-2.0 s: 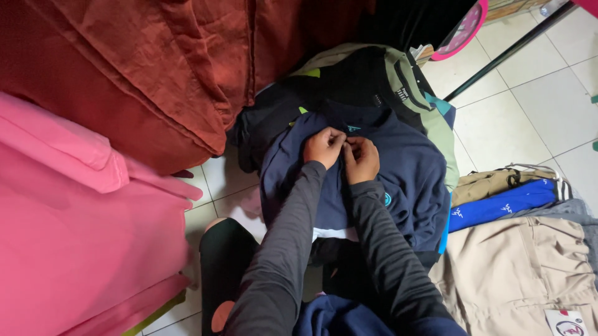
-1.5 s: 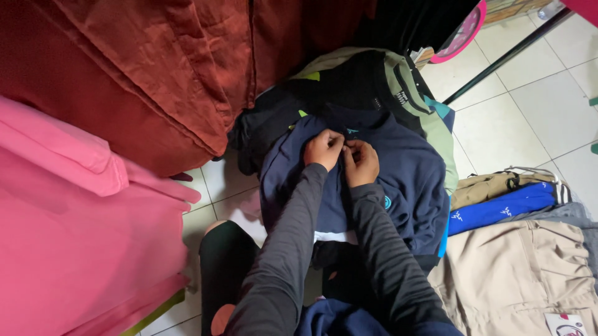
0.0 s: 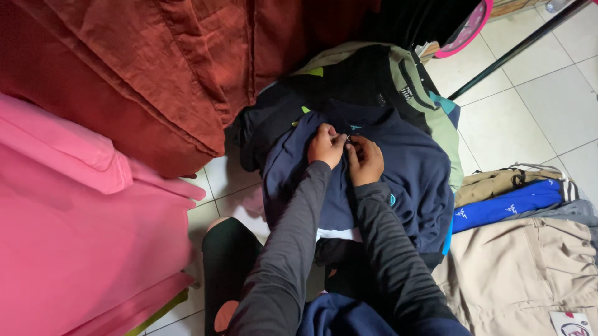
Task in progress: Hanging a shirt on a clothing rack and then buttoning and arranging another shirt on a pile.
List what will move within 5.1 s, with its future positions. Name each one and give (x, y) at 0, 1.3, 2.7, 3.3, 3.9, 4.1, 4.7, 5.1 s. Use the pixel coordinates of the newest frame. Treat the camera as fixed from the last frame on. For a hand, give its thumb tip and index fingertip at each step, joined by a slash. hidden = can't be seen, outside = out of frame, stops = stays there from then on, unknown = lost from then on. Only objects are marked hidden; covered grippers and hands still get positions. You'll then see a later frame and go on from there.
navy and white polo shirt: (353, 175) (354, 173) (364, 181) stops
left hand: (343, 137)/(334, 136) (350, 151)/(349, 133) (343, 154)/(325, 124) (341, 154)/(319, 122) (340, 156)/(319, 124) (340, 155)/(319, 124) (344, 155)/(322, 123) (356, 154)/(336, 120)
right hand: (345, 145)/(352, 139) (360, 137)/(362, 125) (338, 138)/(346, 101) (335, 147)/(337, 110) (322, 145)/(327, 101) (322, 143)/(327, 101) (353, 138)/(359, 112) (360, 161)/(375, 134)

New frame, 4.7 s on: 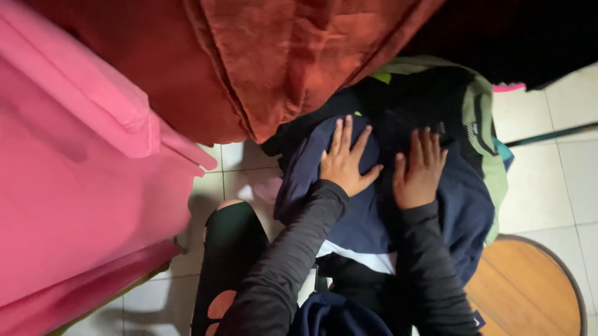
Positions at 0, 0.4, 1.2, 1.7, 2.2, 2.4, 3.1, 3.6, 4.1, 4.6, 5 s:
navy and white polo shirt: (381, 194) (381, 194) (392, 189) (393, 188) (391, 190) (392, 190) (391, 190) (392, 192) stops
left hand: (378, 168)/(369, 128) (390, 170)/(385, 129) (405, 155)/(403, 145) (401, 162)/(400, 154) (402, 162)/(400, 159) (401, 162)/(400, 160) (399, 159)/(399, 157) (397, 170)/(400, 161) (396, 179)/(392, 174) stops
right hand: (396, 155)/(412, 130) (391, 178)/(418, 157) (405, 177)/(426, 158) (409, 179)/(420, 165) (414, 169)/(420, 168) (410, 169)/(420, 170) (414, 173)/(417, 171) (420, 182)/(427, 170) (404, 183)/(409, 180) (406, 183)/(410, 187) (407, 185)/(412, 188)

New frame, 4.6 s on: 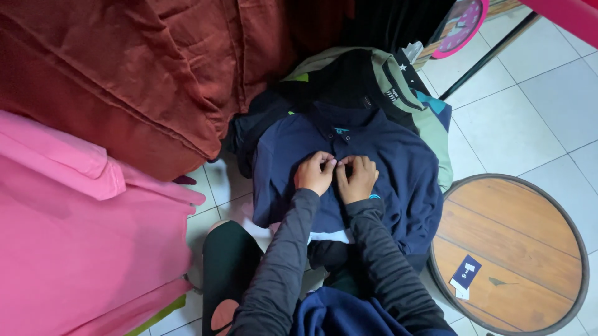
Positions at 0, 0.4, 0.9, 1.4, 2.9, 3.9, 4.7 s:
left hand: (334, 163)/(332, 162) (334, 164)/(332, 161) (332, 162)/(331, 161) (333, 182)/(332, 180) (332, 180)/(332, 178) (342, 137)/(344, 128) (347, 138)/(349, 128)
right hand: (339, 163)/(344, 165) (338, 164)/(342, 165) (337, 166)/(336, 165) (341, 181)/(343, 179) (340, 181)/(337, 178) (359, 140)/(362, 137) (352, 138)/(355, 135)

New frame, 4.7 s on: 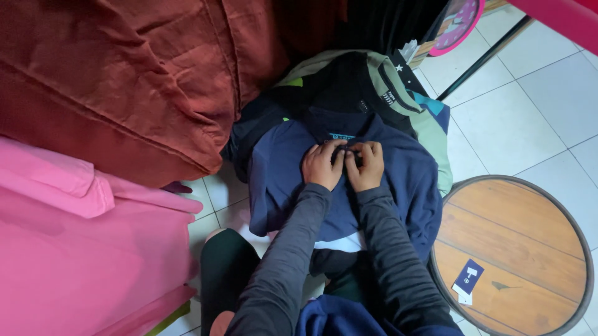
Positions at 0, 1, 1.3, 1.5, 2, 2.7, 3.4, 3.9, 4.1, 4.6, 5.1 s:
left hand: (343, 152)/(345, 143) (344, 151)/(347, 139) (348, 153)/(346, 147) (347, 152)/(346, 146) (346, 152)/(344, 148) (345, 154)/(346, 150) (323, 152)/(315, 143) (327, 148)/(323, 145) stops
right hand: (348, 152)/(351, 149) (351, 152)/(353, 151) (352, 150)/(353, 148) (352, 149)/(353, 149) (351, 150)/(353, 152) (353, 153)/(353, 151) (360, 157)/(354, 151) (333, 149)/(334, 146) (335, 148)/(335, 144) (332, 151)/(336, 149) (333, 153)/(329, 148)

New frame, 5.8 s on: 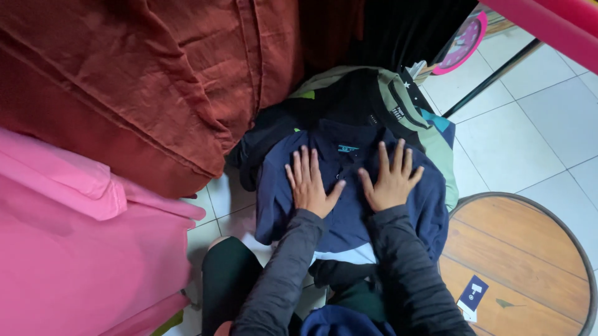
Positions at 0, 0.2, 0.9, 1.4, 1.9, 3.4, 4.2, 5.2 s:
navy and white polo shirt: (349, 191) (349, 191) (348, 196) (322, 214) (303, 218) (304, 201) (340, 226) (344, 194)
left hand: (344, 180)/(315, 150) (344, 180)/(318, 151) (349, 195)/(322, 162) (352, 203)/(323, 178) (339, 225)/(330, 201) (238, 167)/(246, 135) (269, 159)/(247, 150) (333, 174)/(321, 136)
right hand: (359, 169)/(379, 144) (357, 176)/(383, 149) (390, 163)/(410, 139) (344, 234)/(342, 223) (303, 178)/(300, 161) (408, 175)/(410, 164) (487, 193)/(492, 190) (335, 169)/(347, 145)

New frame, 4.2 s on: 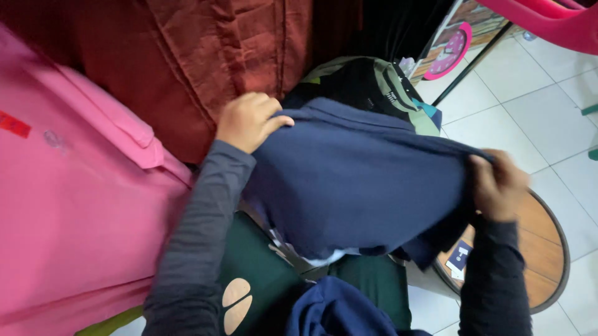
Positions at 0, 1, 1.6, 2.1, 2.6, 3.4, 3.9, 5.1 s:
left hand: (292, 120)/(273, 114) (340, 157)/(329, 122) (331, 148)/(314, 111) (346, 152)/(336, 121) (349, 152)/(344, 124) (344, 154)/(323, 124) (352, 170)/(337, 142) (346, 160)/(328, 129)
right hand: (475, 155)/(479, 152) (342, 151)/(352, 130) (376, 152)/(403, 127) (361, 151)/(380, 125) (349, 151)/(348, 129) (362, 157)/(386, 133) (353, 169)/(367, 148) (348, 157)/(370, 133)

